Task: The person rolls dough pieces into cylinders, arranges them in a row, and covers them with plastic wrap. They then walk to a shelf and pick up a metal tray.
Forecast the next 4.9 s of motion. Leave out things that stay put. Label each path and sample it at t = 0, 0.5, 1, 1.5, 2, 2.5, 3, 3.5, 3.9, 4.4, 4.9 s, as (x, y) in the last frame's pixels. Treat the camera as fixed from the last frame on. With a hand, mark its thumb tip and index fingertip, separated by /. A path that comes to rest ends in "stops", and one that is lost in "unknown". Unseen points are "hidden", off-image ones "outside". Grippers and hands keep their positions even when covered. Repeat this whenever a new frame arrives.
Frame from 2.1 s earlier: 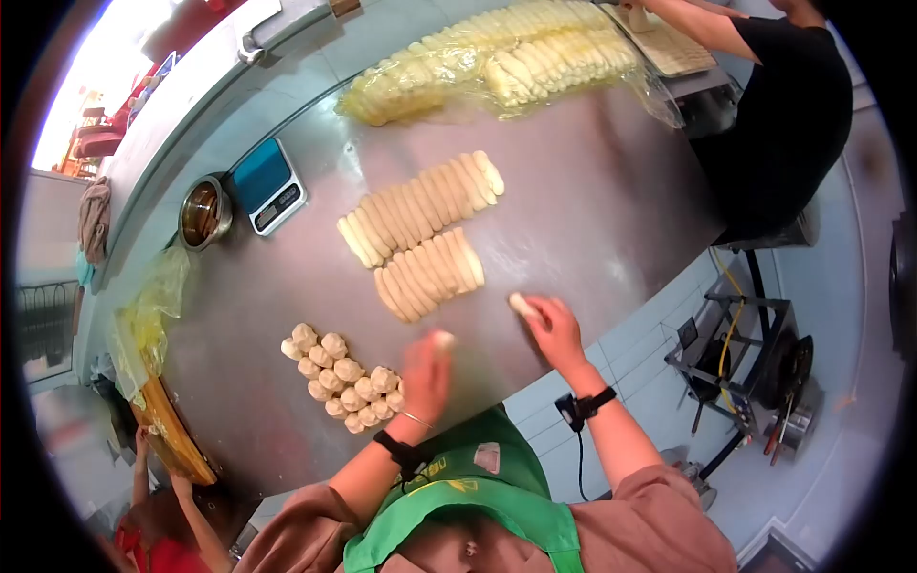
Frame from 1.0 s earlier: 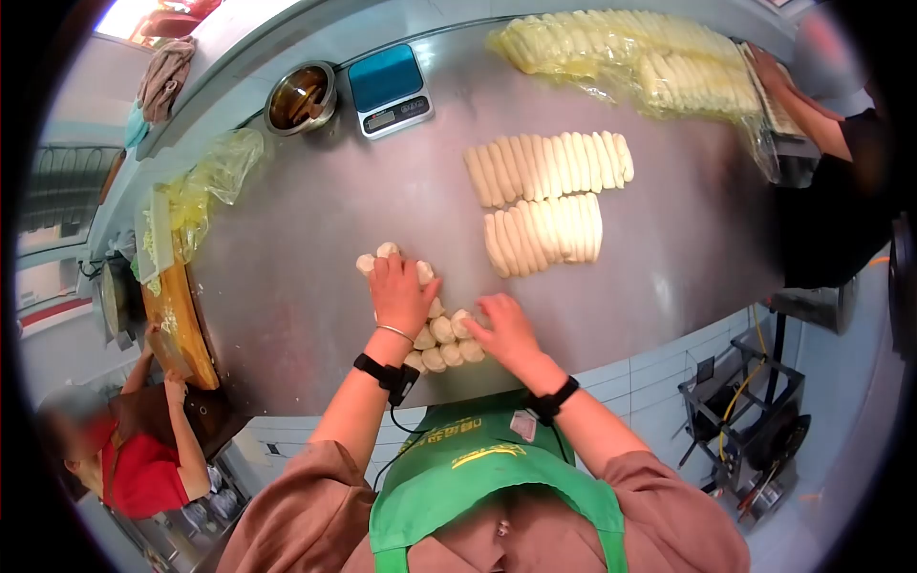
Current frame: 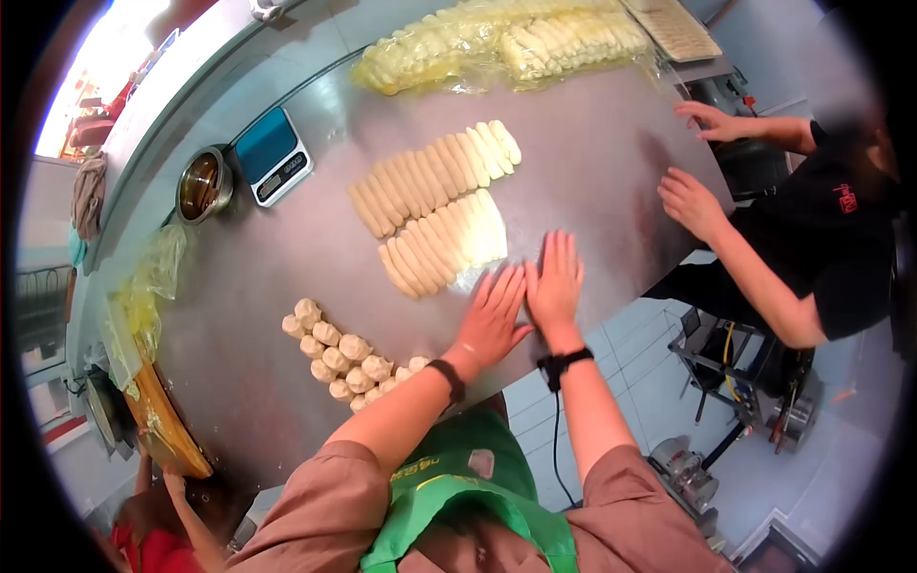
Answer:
pale dough piece: (444, 317) (487, 318) (481, 320) (476, 322) (482, 327) (365, 282) (371, 284) stops
pale dough piece: (503, 297) (539, 277) (550, 262) (515, 332) (494, 324) (378, 278) (383, 279) stops
pale dough piece: hidden hidden hidden (408, 381) (408, 381) (405, 379) (403, 378) (400, 376) (443, 349) (458, 342) (472, 335)
pale dough piece: (418, 365) (418, 365) (418, 365) (418, 365) (418, 365) (418, 365) (418, 365) (424, 368) (506, 323) (524, 308) (541, 294)
left hand: (526, 331)/(521, 286) (532, 326)/(523, 279) (523, 332)/(520, 288) (472, 343)/(467, 317) (483, 346)/(469, 315) (383, 288)/(354, 278) (386, 267)/(360, 246) (401, 380)/(399, 357) (445, 370)/(441, 344) (512, 342)/(510, 296) (514, 347)/(513, 302)
right hand: (529, 269)/(549, 241) (531, 266)/(554, 239) (542, 247)/(560, 221) (505, 339)/(512, 314) (494, 339)/(495, 314) (431, 320)/(419, 305) (452, 346)/(445, 339) (421, 378)/(418, 354) (499, 344)/(498, 319) (524, 265)/(549, 237) (520, 289)/(541, 260)

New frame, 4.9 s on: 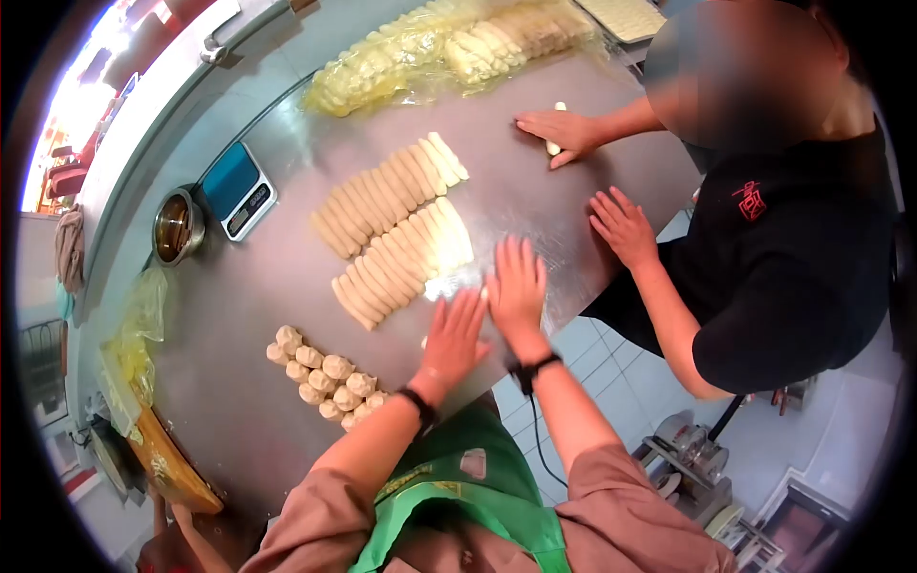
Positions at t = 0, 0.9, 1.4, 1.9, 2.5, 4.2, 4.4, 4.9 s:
pale dough piece: (449, 341) (403, 340) (337, 310) stops
pale dough piece: (509, 292) (491, 307) (468, 219) stops
pale dough piece: (277, 352) (277, 352) (277, 352) (277, 352) (276, 351) hidden hidden (424, 383)
left hand: (490, 348)/(483, 304) (400, 335)/(391, 322) (336, 307)/(314, 299) (338, 301)/(323, 283) (270, 342)/(259, 336) (463, 384)/(456, 352) (462, 410)/(455, 373) (445, 399)/(443, 378)
right hand: (488, 290)/(504, 259) (494, 299)/(494, 286) (473, 208)/(477, 186) (453, 218)/(453, 191) (348, 369)/(349, 357) unknown

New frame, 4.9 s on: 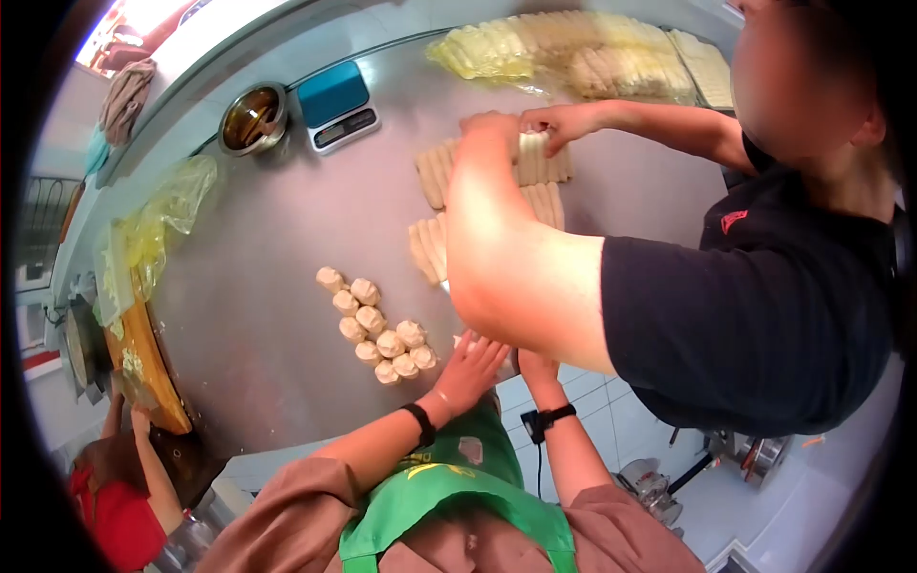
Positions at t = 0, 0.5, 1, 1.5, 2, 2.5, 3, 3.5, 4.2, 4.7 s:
pale dough piece: (479, 348) (481, 324) (481, 313) (490, 350) (500, 343) (401, 176) (412, 177) (416, 186) stops
pale dough piece: hidden (540, 318) (521, 318) (550, 314) (543, 319) (511, 163) (483, 157) (483, 156) (492, 163) (492, 163)
pale dough piece: hidden hidden hidden hidden hidden hidden hidden hidden (472, 292) (557, 322)
left hand: (497, 368)/(502, 347) (487, 337)/(482, 310) (489, 322)/(470, 295) (497, 371)/(507, 337) (505, 355)/(516, 329) (410, 174)/(397, 163) (425, 190)/(408, 169) (396, 212)/(388, 190) (334, 260)/(339, 250) (494, 327)/(500, 314)

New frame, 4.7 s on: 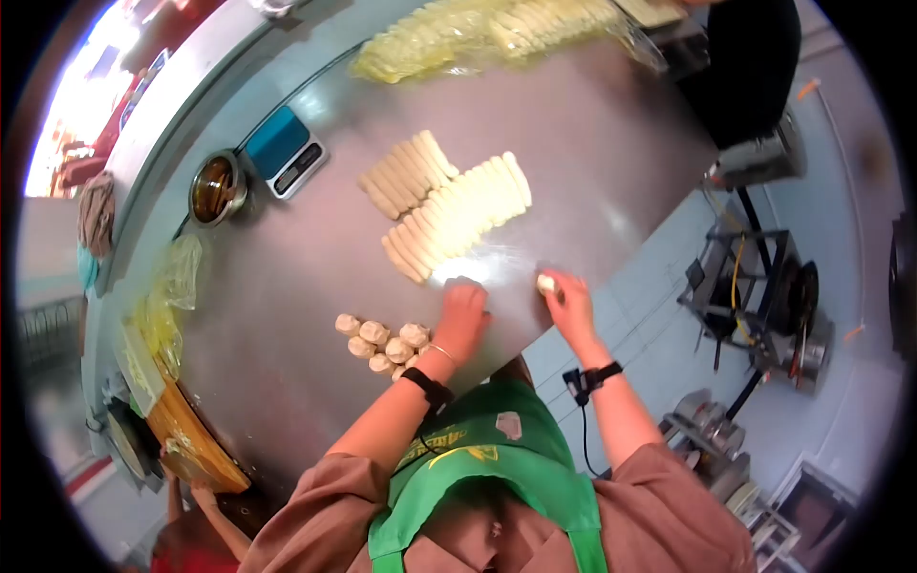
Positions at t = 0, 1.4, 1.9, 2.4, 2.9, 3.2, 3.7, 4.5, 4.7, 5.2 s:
pale dough piece: hidden (488, 299) (493, 309) (492, 287) (489, 302) (455, 307) (363, 261) (385, 272) stops
pale dough piece: (547, 284) hidden (545, 291) (506, 289) (498, 302) (451, 285) (373, 256) (393, 265) stops
pale dough piece: (347, 325) (347, 325) (347, 325) (347, 325) (347, 325) (347, 325) (347, 325) (347, 323) (347, 323) (404, 306)
pale dough piece: (414, 335) (414, 335) (414, 335) (414, 335) (414, 335) (414, 335) (414, 335) (414, 335) (413, 333) (480, 301)
left hand: (487, 306)/(489, 292) (528, 298)/(523, 253) (495, 327)/(497, 301) (492, 301)/(478, 271) (498, 305)/(475, 277) (466, 305)/(457, 292) (385, 257)/(355, 253) (341, 291)/(326, 281) (353, 319)/(339, 319) (401, 295)/(402, 283)
right hand: (552, 288)/(550, 269) (543, 242)/(559, 215) (547, 300)/(546, 278) (508, 293)/(511, 273) (505, 296)/(502, 289) (502, 307)/(494, 295) (510, 280)/(503, 276) (450, 316)/(444, 311) (407, 333)/(407, 316) (482, 287)/(471, 284)

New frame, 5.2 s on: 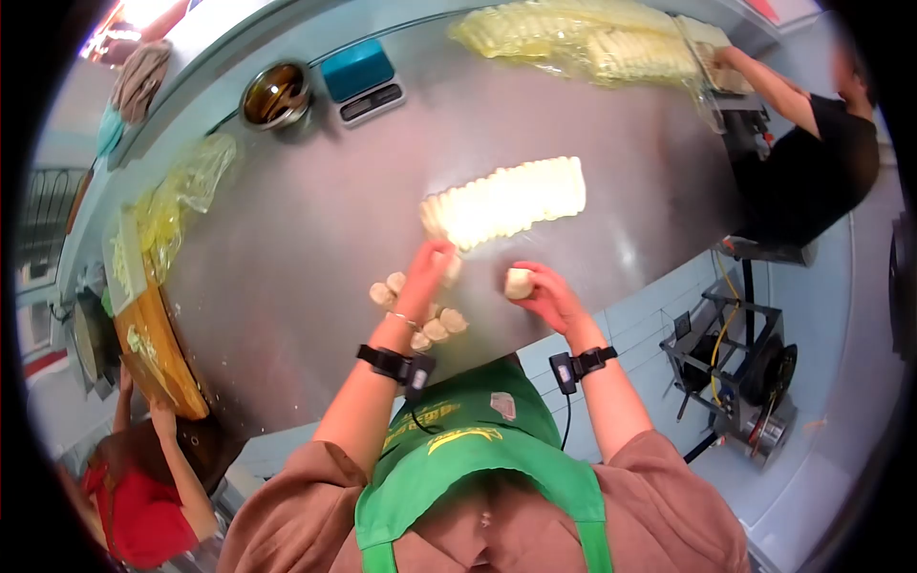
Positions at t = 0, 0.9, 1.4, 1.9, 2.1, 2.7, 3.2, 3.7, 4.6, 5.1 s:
pale dough piece: (449, 266) (503, 285) (528, 294) (531, 272) (537, 274) (597, 212) (583, 179) hidden hidden hidden
pale dough piece: (519, 284) (565, 276) (586, 273) (576, 280) (546, 279) (605, 214) (588, 179) (571, 184) (590, 181) (590, 181)
pale dough piece: hidden (401, 285) (401, 285) (401, 285) (401, 285) (401, 285) (401, 285) (401, 285) (387, 274) (516, 301)
pale dough piece: hidden (427, 307) (427, 307) (427, 307) (427, 307) (427, 307) hidden hidden (421, 306) (574, 285)
row of dough cylinders: (506, 201) (506, 201) (506, 201) (506, 201) (506, 201) (506, 201) (522, 191) (517, 193) (514, 207) (514, 207)
left hand: (450, 255)/(452, 244) (547, 319)/(553, 278) (552, 304)/(560, 265) (532, 287)/(531, 257) (534, 289)/(530, 255) (601, 225)/(594, 192) (446, 204)/(425, 189) (440, 206)/(425, 191) (402, 273)/(392, 262) (524, 307)/(520, 289)
right hand: (530, 270)/(518, 265) (566, 274)/(590, 249) (575, 257)/(594, 233) (574, 284)/(583, 269) (549, 287)/(558, 271) (606, 221)/(608, 206) (596, 163)/(594, 146) (581, 165)/(572, 150) (422, 304)/(422, 292) (570, 293)/(579, 278)

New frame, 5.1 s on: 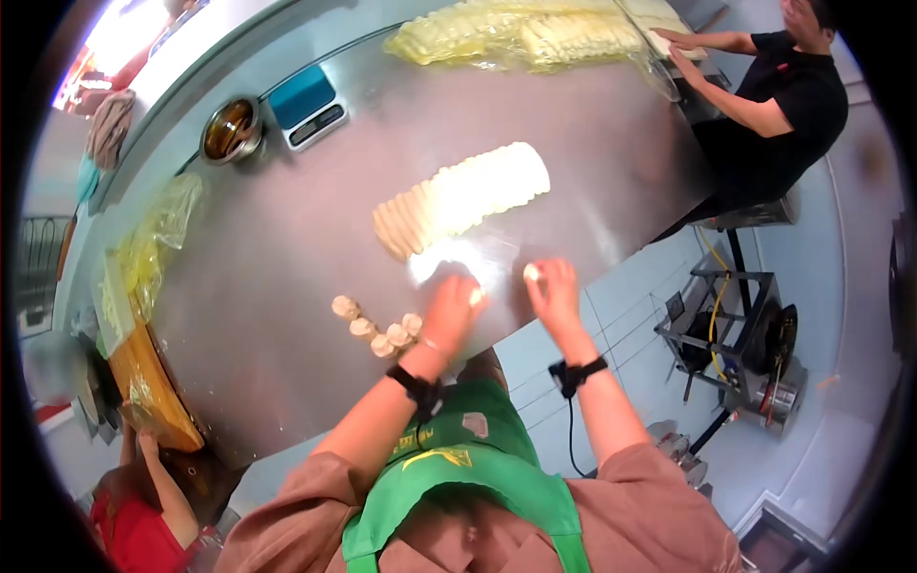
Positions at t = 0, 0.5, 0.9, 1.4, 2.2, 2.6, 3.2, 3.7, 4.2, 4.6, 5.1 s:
pale dough piece: (474, 297) (475, 296) (476, 296) (476, 303) (478, 273) (475, 278) (470, 197) stops
pale dough piece: (533, 272) (533, 268) (527, 270) (520, 272) (486, 271) (484, 274) (477, 191) stops
pale dough piece: (345, 307) (345, 307) (345, 307) (345, 307) (345, 307) (345, 307) (345, 307) (345, 307) (341, 305) (458, 297) hidden
pale dough piece: (413, 325) (413, 325) (413, 325) (413, 325) (413, 325) (413, 325) (413, 325) (413, 325) (417, 321) (526, 275) hidden
row of dough cylinders: (461, 196) (461, 196) (461, 196) (461, 196) (461, 196) (461, 196) (427, 205) (427, 209) stops
left hand: (482, 301)/(478, 284) (504, 315)/(503, 277) (513, 300)/(512, 259) (500, 310)/(495, 270) (472, 288)/(469, 260) (424, 276)/(419, 256) (393, 227)/(369, 214) (384, 235)/(363, 213) (340, 301)/(336, 293) (465, 304)/(461, 283) (501, 307)/(497, 263)
right hand: (530, 281)/(537, 264) (522, 271)/(535, 243) (513, 272)/(531, 244) (505, 257)/(507, 232) (479, 284)/(491, 255) (477, 282)/(489, 250) (477, 183)/(473, 163) (470, 183)/(468, 164) (422, 330)/(418, 307) (509, 280)/(512, 265) (506, 256)/(519, 226)

